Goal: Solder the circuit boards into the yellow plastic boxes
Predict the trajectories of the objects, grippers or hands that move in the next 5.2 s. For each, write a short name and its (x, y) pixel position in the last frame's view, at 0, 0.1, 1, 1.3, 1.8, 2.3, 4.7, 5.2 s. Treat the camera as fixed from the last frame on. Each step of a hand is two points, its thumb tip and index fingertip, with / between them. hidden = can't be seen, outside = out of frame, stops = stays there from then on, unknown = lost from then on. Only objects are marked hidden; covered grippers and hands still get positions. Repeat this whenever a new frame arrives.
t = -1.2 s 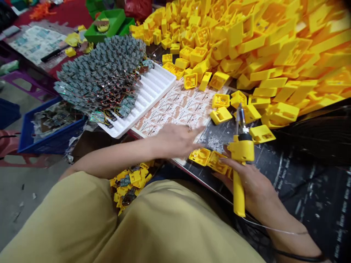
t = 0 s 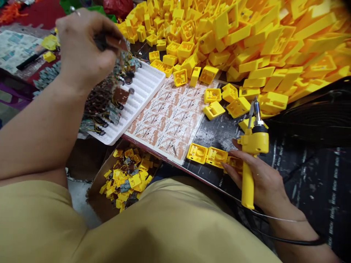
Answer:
yellow soldering gun: (252, 148) (253, 148) (259, 150) (236, 141) (259, 149) (290, 174) (266, 196) (279, 202)
yellow plastic box: (235, 164) (235, 164) (239, 166) (243, 167) (252, 169) stops
yellow plastic box: (197, 153) (197, 153) (197, 153) (197, 153) (197, 153) (197, 153) (203, 155) (205, 155)
bunch of wired circuit boards: (125, 66) (159, 73) (178, 109) (181, 106) (173, 110) stops
left hand: (120, 46)/(123, 41) (158, 60)/(159, 52) (178, 129)/(180, 123) (185, 122)/(186, 126) (164, 128)/(169, 122) (172, 121)/(164, 125) (194, 153)/(191, 156) (195, 154)/(191, 155)
right hand: (225, 163)/(229, 152) (225, 163)/(230, 152) (222, 168)/(234, 155) (204, 165)/(211, 148) (222, 168)/(228, 158) (257, 184)/(256, 182) (267, 211)/(282, 213) (270, 216)/(282, 220)

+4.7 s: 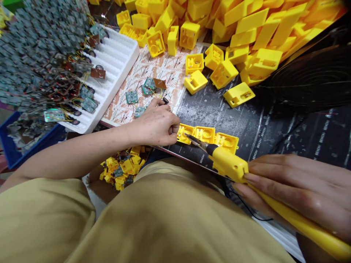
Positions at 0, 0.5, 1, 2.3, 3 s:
yellow soldering gun: (236, 168) (246, 172) (244, 162) (242, 172) (237, 161)
left hand: (173, 133)/(170, 136) (174, 133)/(170, 136) (173, 132)/(170, 135) (174, 132)/(171, 135) (175, 126)/(174, 129)
right hand: (236, 182)/(247, 182) (237, 187)/(245, 189) (241, 177)/(253, 162) (234, 188)/(242, 186) (232, 177)/(245, 164)

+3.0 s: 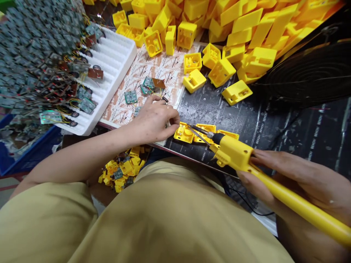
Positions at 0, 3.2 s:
yellow soldering gun: (239, 157) (261, 160)
yellow plastic box: (184, 133) (176, 139)
left hand: (176, 125)/(174, 128) (191, 119)/(189, 119)
right hand: (235, 172)/(248, 159) (260, 172)/(270, 163)

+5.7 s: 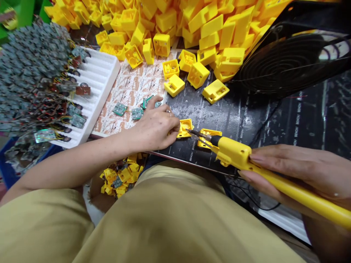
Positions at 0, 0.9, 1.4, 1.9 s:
yellow soldering gun: (239, 156) (246, 142) (253, 134) (260, 127)
left hand: (175, 129)/(172, 134) (175, 130)/(171, 133) (177, 128)/(173, 130) (170, 147)/(166, 147)
right hand: (248, 173)/(244, 166) (256, 162)/(256, 150) unknown

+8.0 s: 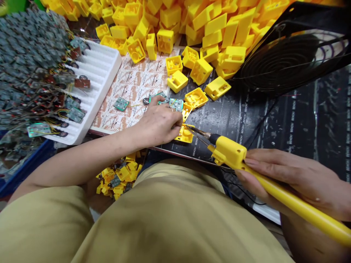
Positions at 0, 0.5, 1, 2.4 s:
yellow soldering gun: hidden (223, 154) (306, 102) (243, 118)
yellow plastic box: (185, 134) (183, 133) (183, 133) (200, 119)
yellow plastic box: (218, 88) (218, 88) (218, 88) (218, 136)
left hand: (177, 126)/(176, 129) (176, 126)/(173, 128) (176, 125)/(171, 128) (161, 87)/(163, 90)

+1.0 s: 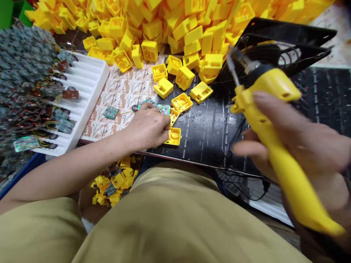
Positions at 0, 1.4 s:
yellow soldering gun: (266, 106) (224, 120)
yellow plastic box: (173, 136) (186, 122)
yellow plastic box: (201, 92) (204, 138)
left hand: (165, 129)/(161, 132) (148, 95)/(150, 96)
right hand: (231, 141)/(249, 102) (202, 152)/(206, 136)

